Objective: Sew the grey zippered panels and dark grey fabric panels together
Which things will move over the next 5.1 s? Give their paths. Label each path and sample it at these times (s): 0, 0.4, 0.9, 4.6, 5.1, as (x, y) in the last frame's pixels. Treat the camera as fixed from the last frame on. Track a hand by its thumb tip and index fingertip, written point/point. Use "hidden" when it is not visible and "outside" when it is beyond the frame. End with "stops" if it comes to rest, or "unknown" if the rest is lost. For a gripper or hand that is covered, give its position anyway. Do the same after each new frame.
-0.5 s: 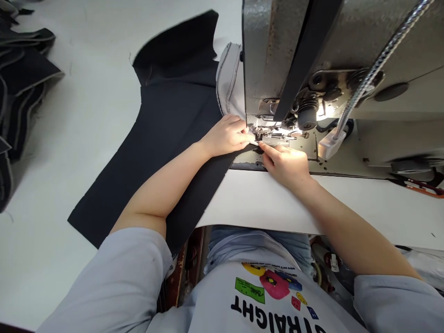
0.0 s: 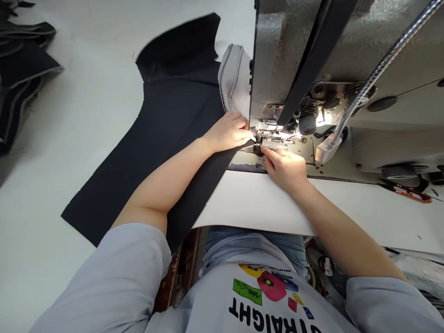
large dark grey fabric panel: (170, 130) (169, 128) (164, 135) (160, 239) (211, 241)
narrow curved grey fabric strip: hidden hidden hidden (197, 183) (236, 193)
left hand: (249, 134)/(252, 136) (250, 135)/(249, 137) (239, 116)/(233, 100) (193, 165)/(202, 156) (221, 183)/(231, 181)
right hand: (268, 156)/(263, 150) (268, 156)/(263, 150) (272, 163)/(264, 159) (138, 283)/(139, 302) unknown

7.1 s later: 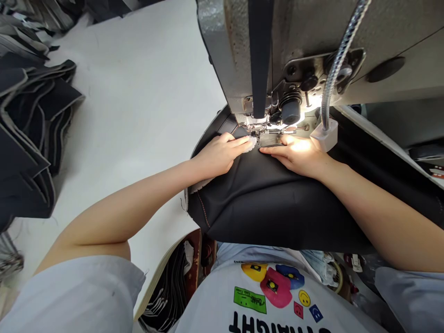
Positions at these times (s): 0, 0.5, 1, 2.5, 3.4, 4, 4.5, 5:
large dark grey fabric panel: (295, 199) (294, 196) (295, 196) (300, 191) (301, 200) (202, 225) (219, 220) (222, 212)
narrow curved grey fabric strip: (223, 163) (224, 161) (225, 161) (227, 176) (228, 162) (226, 157) (223, 148) (233, 135)
left hand: (228, 156)/(251, 146) (229, 155)/(252, 145) (233, 156)/(255, 141) (245, 148)/(258, 145) (237, 235)/(237, 219) (196, 132)/(187, 120) (228, 155)/(252, 142) (236, 142)/(250, 141)
right hand: (270, 153)/(263, 149) (271, 152)/(264, 148) (274, 149)/(265, 145) (269, 146)/(265, 142) (274, 147)/(265, 141) (289, 185)/(256, 186) (286, 185)/(266, 192) (291, 183)/(273, 184)

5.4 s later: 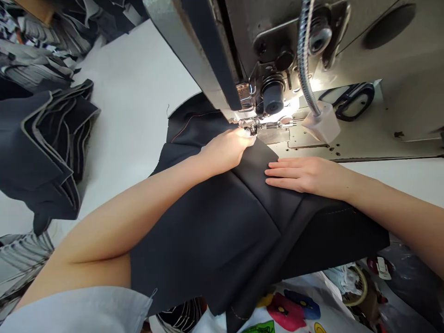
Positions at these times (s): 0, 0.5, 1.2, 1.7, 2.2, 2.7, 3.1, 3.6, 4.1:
large dark grey fabric panel: (222, 217) (216, 217) (194, 149) (193, 145) (193, 150) (191, 135) (178, 133) (196, 105) (177, 102)
narrow curved grey fabric strip: (234, 136) (232, 140) (237, 164) (245, 144) (242, 136) (242, 131) (242, 137) (242, 144) (242, 154)
left hand: (241, 145)/(249, 147) (237, 152)/(252, 137) (245, 152)/(255, 137) (244, 162)/(252, 140) (243, 155)/(250, 144) (244, 143)/(247, 144) (243, 183)/(249, 169) (246, 182)/(250, 176) (218, 163)/(225, 173)
right hand: (286, 182)/(265, 182) (300, 180)/(276, 187) (229, 222)/(224, 189) (235, 236)/(224, 203) (248, 208)/(237, 193) (241, 188)/(233, 172) (258, 156)/(253, 145) (262, 141)/(254, 142) (261, 139)/(255, 141)

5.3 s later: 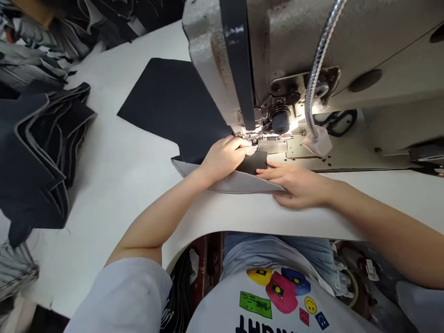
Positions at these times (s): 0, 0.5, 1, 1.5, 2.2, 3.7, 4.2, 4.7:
large dark grey fabric panel: (194, 120) (204, 121) (200, 116) (210, 123) (207, 118) (206, 105) (207, 103) (213, 91)
left hand: (241, 149)/(244, 152) (251, 147)/(248, 154) (249, 149)/(247, 155) (243, 144)/(242, 152) (245, 145)/(245, 151) (244, 141)/(240, 147) (246, 139)/(247, 142) (236, 122)/(230, 112)
right hand: (278, 190)/(253, 185) (276, 186)/(249, 179) (227, 188)/(220, 185) (217, 203)/(207, 187) (213, 198)/(202, 187) unknown

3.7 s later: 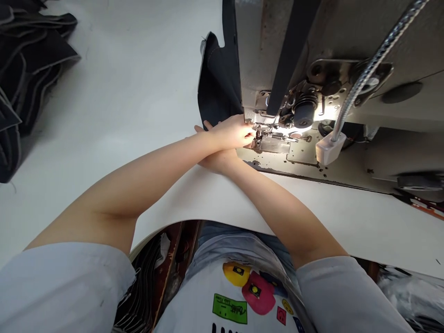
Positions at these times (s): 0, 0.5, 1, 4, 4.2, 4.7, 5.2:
large dark grey fabric panel: (222, 79) (222, 78) (232, 67) (191, 115) (159, 104) (172, 100) (177, 99)
wide curved grey fabric panel: hidden hidden hidden outside (209, 191) (199, 178) (195, 196)
left hand: (248, 133)/(242, 138) (250, 132)/(250, 135) (244, 112)/(240, 100) (224, 204)/(250, 175) (199, 179)/(204, 181) (198, 156)/(211, 134) (221, 179)/(230, 169)

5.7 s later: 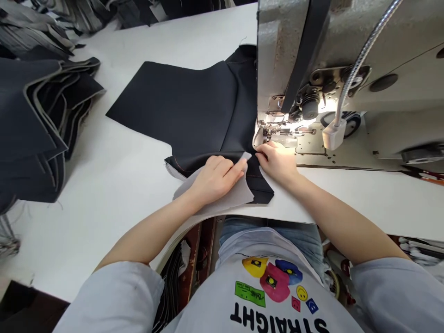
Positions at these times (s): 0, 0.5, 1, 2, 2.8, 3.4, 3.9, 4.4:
large dark grey fabric panel: (201, 116) (203, 111) (205, 109) (208, 110) (215, 112) (215, 110) (212, 110) (209, 114)
wide curved grey fabric panel: (222, 190) (231, 179) (231, 182) (243, 179) (249, 178) (252, 178) (255, 175) (256, 176)
left hand: (241, 172)/(245, 160) (254, 161)/(251, 151) (250, 163)/(254, 152) (255, 155)/(261, 149) (259, 153)/(265, 148) (262, 151)/(265, 152) (262, 149)/(266, 149) (261, 152)/(264, 142)
right hand: (259, 153)/(257, 152) (261, 152)/(262, 154) (261, 152)/(261, 154) (264, 183)/(260, 188) (277, 178)/(272, 186) (279, 176)/(275, 184) (284, 170)/(280, 181) (284, 172)/(282, 181)

